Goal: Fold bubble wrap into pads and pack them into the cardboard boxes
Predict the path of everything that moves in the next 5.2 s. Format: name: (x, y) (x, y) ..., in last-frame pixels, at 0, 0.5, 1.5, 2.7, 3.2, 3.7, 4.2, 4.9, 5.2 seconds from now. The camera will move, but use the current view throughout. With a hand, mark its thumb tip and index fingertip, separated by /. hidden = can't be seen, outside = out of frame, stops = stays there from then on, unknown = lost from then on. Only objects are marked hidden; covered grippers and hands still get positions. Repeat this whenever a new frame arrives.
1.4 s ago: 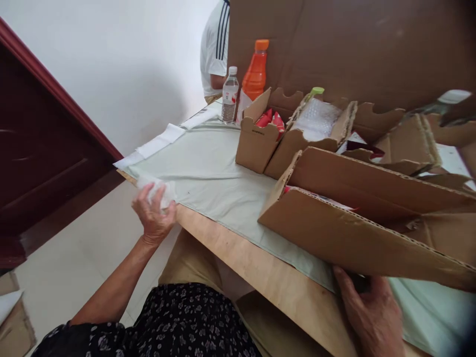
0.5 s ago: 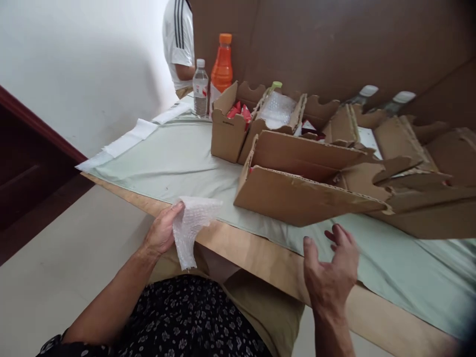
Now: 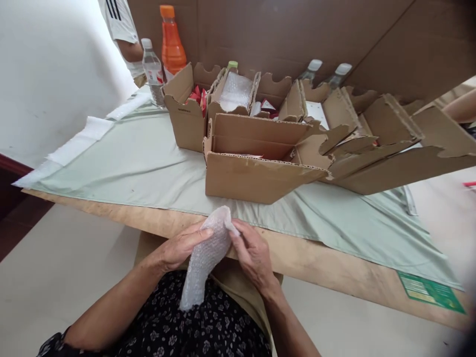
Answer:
clear bubble wrap strip: (206, 253) (236, 236) (231, 221) (231, 219) (238, 224) (234, 222) (233, 249) (184, 206) (183, 201)
left hand: (215, 228)/(227, 222) (194, 237)/(194, 238) (225, 232)/(228, 214) (226, 234)/(229, 215) (211, 232)/(216, 219) (208, 225)/(213, 211) (197, 220)/(209, 213) (181, 156)/(186, 145) (184, 223)/(191, 222)
right hand: (232, 232)/(225, 222) (293, 224)/(290, 223) (236, 227)/(242, 210) (232, 227)/(233, 213) (275, 241)/(272, 230) (262, 219)/(263, 215) (268, 248)/(267, 251) (202, 228)/(203, 206) (198, 237)/(191, 228)

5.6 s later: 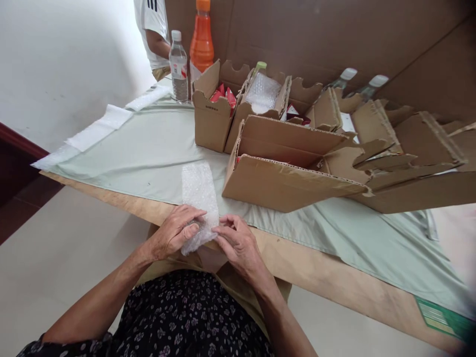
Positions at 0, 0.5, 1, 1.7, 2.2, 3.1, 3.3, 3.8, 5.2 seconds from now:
clear bubble wrap strip: (200, 201) (200, 195) (200, 196) (199, 203) (198, 200) (200, 217) (200, 215) (203, 216) (206, 224)
left hand: (197, 225)/(208, 216) (187, 212)/(192, 197) (187, 217)/(191, 202) (191, 223)/(197, 219) (189, 221)/(195, 213) (191, 224)/(195, 221) (194, 215)/(197, 213) (190, 224)/(188, 211) (211, 224)/(207, 206)
right hand: (217, 234)/(210, 233) (216, 212)/(213, 214) (217, 217)/(216, 205) (210, 221)/(206, 217) (208, 226)/(201, 222) (208, 227)/(204, 225) (207, 228)/(204, 218) (214, 218)/(211, 216) (219, 237)/(218, 222)

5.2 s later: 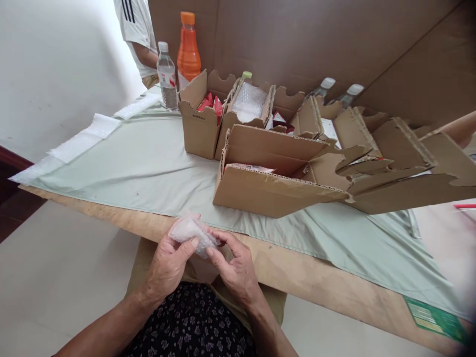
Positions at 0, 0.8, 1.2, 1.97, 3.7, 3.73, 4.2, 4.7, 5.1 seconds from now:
clear bubble wrap strip: (193, 235) (341, 174) (340, 164) hidden hidden hidden hidden hidden hidden
open cardboard box of snack packets: (274, 177) (274, 177) (273, 174) (275, 167) (165, 136) (164, 136) (155, 121) (168, 118) (162, 121)
left hand: (198, 236)/(195, 217) (227, 181)/(239, 157) (228, 185)/(238, 184) (221, 196)/(220, 158) (154, 161)/(153, 148) (154, 161)/(153, 148) (156, 148)/(154, 141) (160, 145)/(160, 145) (156, 149)/(158, 153)
right hand: (207, 249)/(206, 232) (347, 202)/(361, 185) (358, 165)/(353, 167) unknown

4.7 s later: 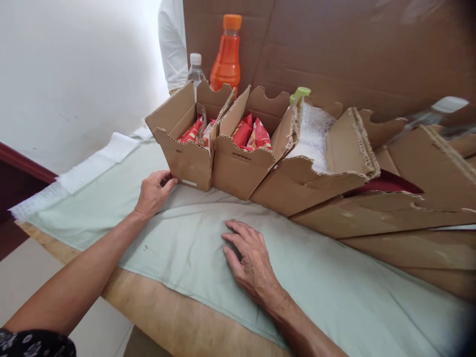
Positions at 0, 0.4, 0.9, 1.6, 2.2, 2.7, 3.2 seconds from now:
left hand: (176, 179)/(176, 177) (172, 183)/(173, 186) (183, 195)/(188, 185) (182, 194)/(181, 182) (165, 268)/(168, 234) (163, 269)/(163, 238) (164, 271)/(162, 240)
right hand: (228, 245)/(221, 237) (227, 246)/(220, 237) (225, 246)/(218, 238) (221, 242)/(214, 235) (323, 322)/(325, 293) (328, 316)/(327, 293) (329, 321)/(326, 298)

